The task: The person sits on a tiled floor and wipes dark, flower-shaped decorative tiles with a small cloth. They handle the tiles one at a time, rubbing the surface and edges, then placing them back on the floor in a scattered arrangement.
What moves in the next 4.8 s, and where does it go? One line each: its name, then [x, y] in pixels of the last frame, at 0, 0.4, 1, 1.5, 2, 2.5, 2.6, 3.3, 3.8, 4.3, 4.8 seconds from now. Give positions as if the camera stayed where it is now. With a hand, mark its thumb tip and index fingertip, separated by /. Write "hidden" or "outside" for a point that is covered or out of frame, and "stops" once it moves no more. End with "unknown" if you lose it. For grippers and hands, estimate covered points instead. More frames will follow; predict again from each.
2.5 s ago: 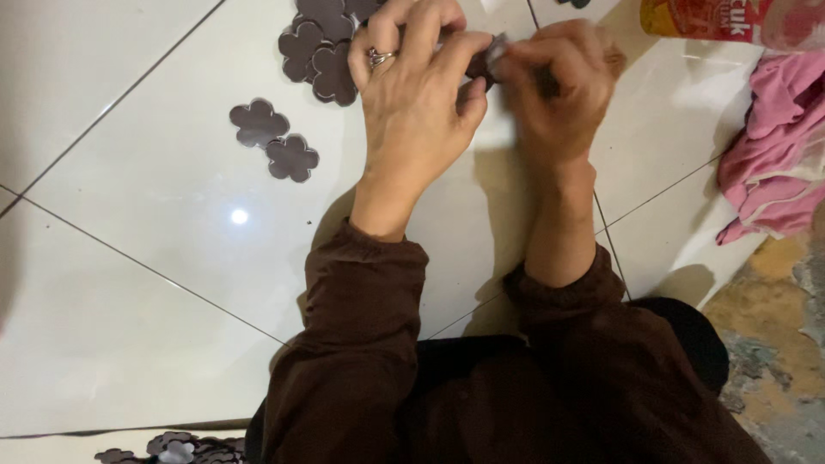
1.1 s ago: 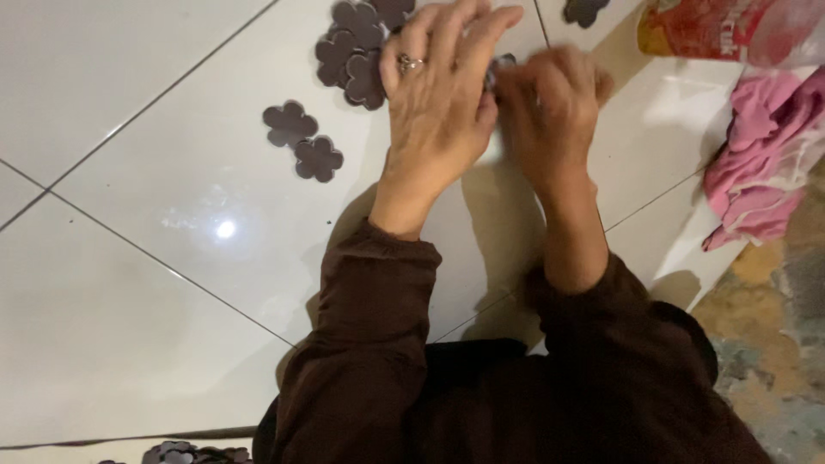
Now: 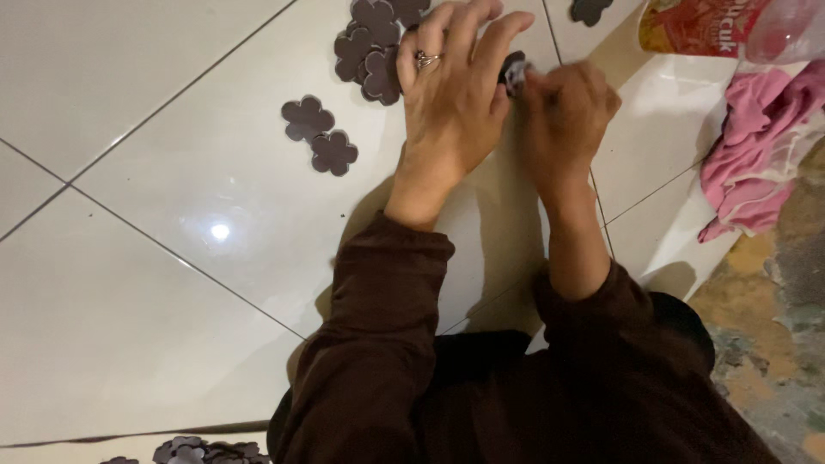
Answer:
small grey cloth: [517, 77] [516, 78] [518, 66] [506, 76] [507, 73] [508, 71] [508, 70] [589, 38] [525, 71] [526, 75] [519, 77]
left hand: [494, 85]/[524, 16] [492, 84]/[522, 17] [496, 86]/[520, 21] [493, 86]/[523, 20] [479, 76]/[528, 15] [486, 81]/[525, 18] [488, 78]/[527, 17] [475, 93]/[506, 38] [510, 86]/[521, 44] [503, 86]/[509, 62] [497, 84]/[514, 62]
right hand: [530, 73]/[538, 78] [527, 81]/[534, 79] [532, 63]/[542, 72] [517, 73]/[526, 77] [520, 71]/[523, 70] [512, 68]/[519, 75] [510, 81]/[517, 81] [609, 45]/[611, 39] [524, 79]/[537, 48] [534, 69]/[555, 63] [526, 85]/[536, 77]

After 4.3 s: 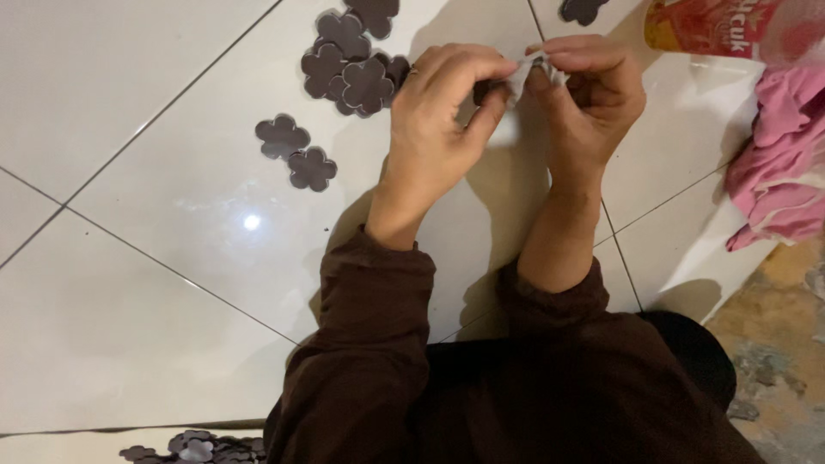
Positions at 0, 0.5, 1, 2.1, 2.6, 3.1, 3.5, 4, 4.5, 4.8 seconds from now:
small grey cloth: [528, 73] [519, 77] [519, 78] [518, 80] [529, 61] [513, 67] [495, 61] [557, 39] [510, 51] [488, 68]
left hand: [502, 87]/[505, 63] [495, 85]/[510, 63] [502, 97]/[512, 45] [511, 97]/[517, 63] [482, 75]/[489, 56] [475, 83]/[469, 87] [471, 85]/[466, 90] [492, 91]/[488, 67] [482, 93]/[476, 75] [480, 90]/[483, 60]
right hand: [539, 66]/[562, 58] [529, 85]/[539, 76] [532, 81]/[551, 77] [530, 89]/[551, 80] [525, 78]/[540, 57] [506, 80]/[519, 53] [502, 67]/[514, 65] [561, 53]/[571, 44] [511, 63]/[529, 54] [502, 74]/[516, 70]

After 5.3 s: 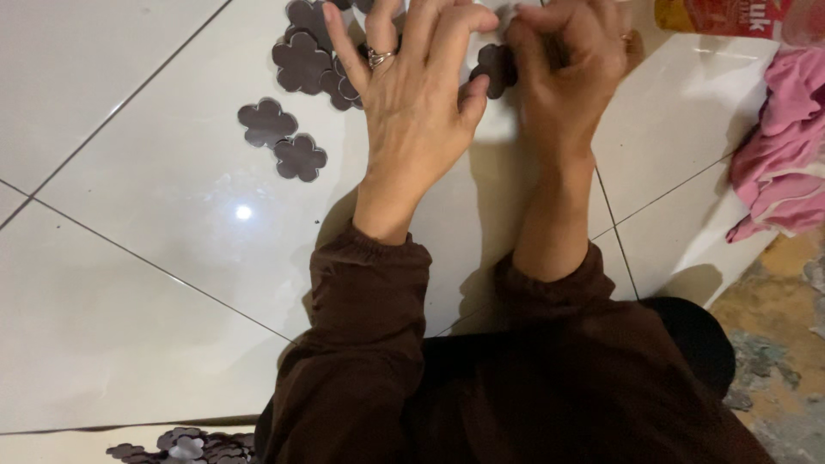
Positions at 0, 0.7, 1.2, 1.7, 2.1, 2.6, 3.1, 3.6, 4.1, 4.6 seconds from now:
small grey cloth: [508, 19] [516, 32] [564, 25] [541, 56] [493, 54] [515, 88] [515, 97] [504, 98] [492, 106] [496, 110]
left hand: [483, 75]/[490, 27] [480, 74]/[495, 54] [480, 75]/[502, 55] [483, 71]/[482, 62] [478, 59]/[468, 70] [489, 61]/[487, 65] [495, 47]/[493, 58] [493, 47]/[495, 52] [482, 51]/[494, 53] [479, 55]/[492, 70]
right hand: [511, 37]/[518, 40] [521, 38]/[534, 39] [567, 31]/[577, 38] [549, 59]/[558, 65] [502, 66]/[509, 55] [521, 92]/[528, 82] [519, 99]/[527, 96] [512, 101]/[516, 108] [507, 112]/[511, 119] [511, 115]/[513, 115]

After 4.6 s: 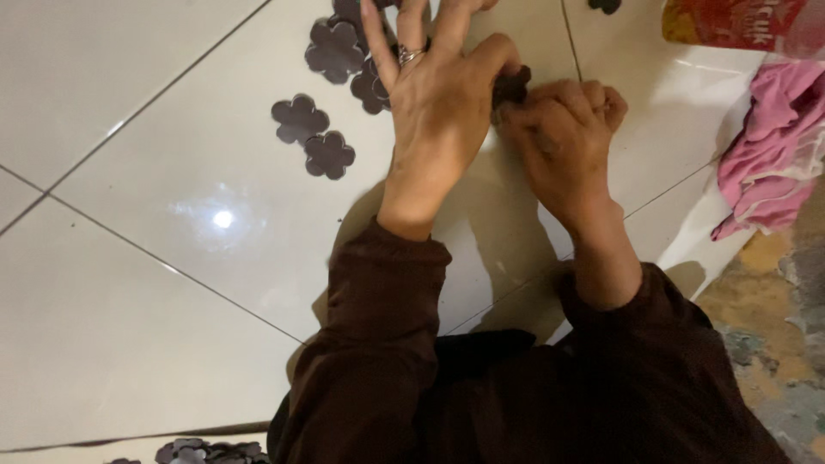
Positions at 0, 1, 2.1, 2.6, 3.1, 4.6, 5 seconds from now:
small grey cloth: [500, 113] hidden hidden [529, 88] [518, 94] [674, 65] [612, 83]
dark flower-shaped tile: [511, 85] [511, 93] [513, 90] [516, 81] [513, 76] [602, 37] [183, 375]
left hand: [490, 60]/[502, 74] [473, 80]/[524, 21] [481, 78]/outside [489, 78]/[531, 38] [489, 75]/[528, 31] [516, 5]/outside outside
right hand: [514, 119]/[517, 119] [520, 70]/[520, 69] [525, 75]/[524, 71] [541, 94]/[545, 95] [523, 103]/[529, 105] [603, 57]/[613, 41] [197, 355]/[178, 360]

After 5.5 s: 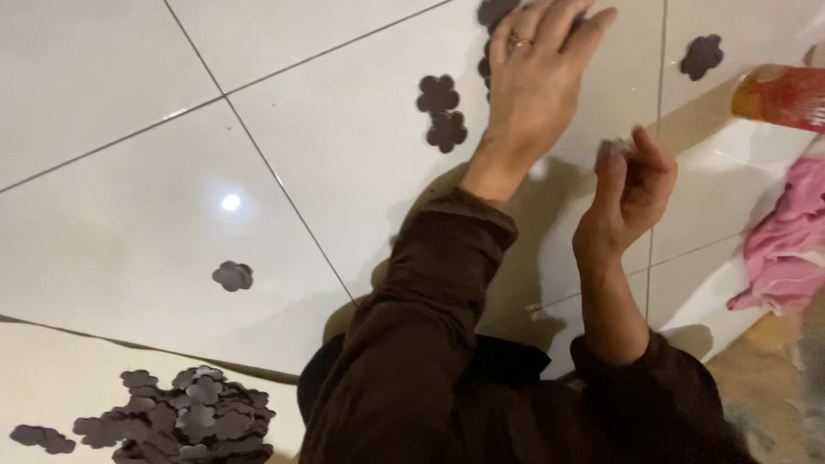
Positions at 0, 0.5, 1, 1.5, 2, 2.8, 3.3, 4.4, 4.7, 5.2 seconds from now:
small grey cloth: [616, 150] [551, 104] [555, 98] [585, 96] [613, 162] hidden hidden [512, 208] [518, 201] [515, 213]
dark flower-shaped tile: [233, 276] [233, 276] [233, 276] [233, 276] [233, 276] [322, 239] [499, 224] [515, 224] stops
small stack of dark flower tiles: [486, 68] [465, 105] [431, 250] stops
dark flower-shaped tile: [446, 130] [446, 130] [446, 130] [471, 141] [470, 166] stops
dark flower-shaped tile: hidden [542, 33] [534, 105] [534, 105] [534, 105] [534, 105] [534, 105] hidden hidden hidden
dark flower-shaped tile: hidden [541, 89] [542, 164] stops
left hand: [569, 51]/[605, 6] [500, 61]/[525, 27] [424, 145]/[428, 100] [468, 142]/[486, 79] [289, 93]/[266, 44] [293, 129]/[297, 114] [491, 162]/[503, 142] [495, 192]/[500, 189] stops
right hand: [602, 155]/[618, 136] [544, 114]/[566, 97] [547, 96]/[571, 82] [586, 95]/[609, 81] [621, 165]/[635, 152] outside [638, 462]/[613, 442] [515, 211]/[519, 209] [522, 207]/[524, 208] [523, 213]/[526, 212]

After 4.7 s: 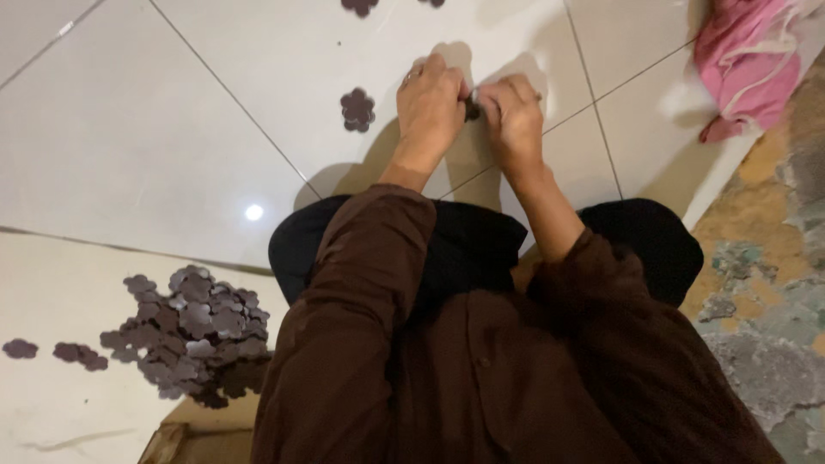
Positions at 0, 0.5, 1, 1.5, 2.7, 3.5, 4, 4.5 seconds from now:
small grey cloth: [474, 95] [474, 109] [471, 112] hidden [470, 113] [468, 112] [494, 126] [515, 104]
left hand: [457, 101]/[459, 98] [459, 100]/[459, 97] [458, 99]/[454, 94] [459, 96]/[452, 88] [457, 96]/[452, 94] [448, 88]/[450, 90] [447, 84]/[454, 78] [469, 98]/[470, 91]
right hand: [481, 102]/[481, 100] [483, 108]/[483, 103] [481, 110]/[479, 108] [474, 98]/[475, 96] [474, 118]/[474, 114] [471, 115]/[473, 111] [494, 133]/[498, 131] [516, 106]/[513, 98]

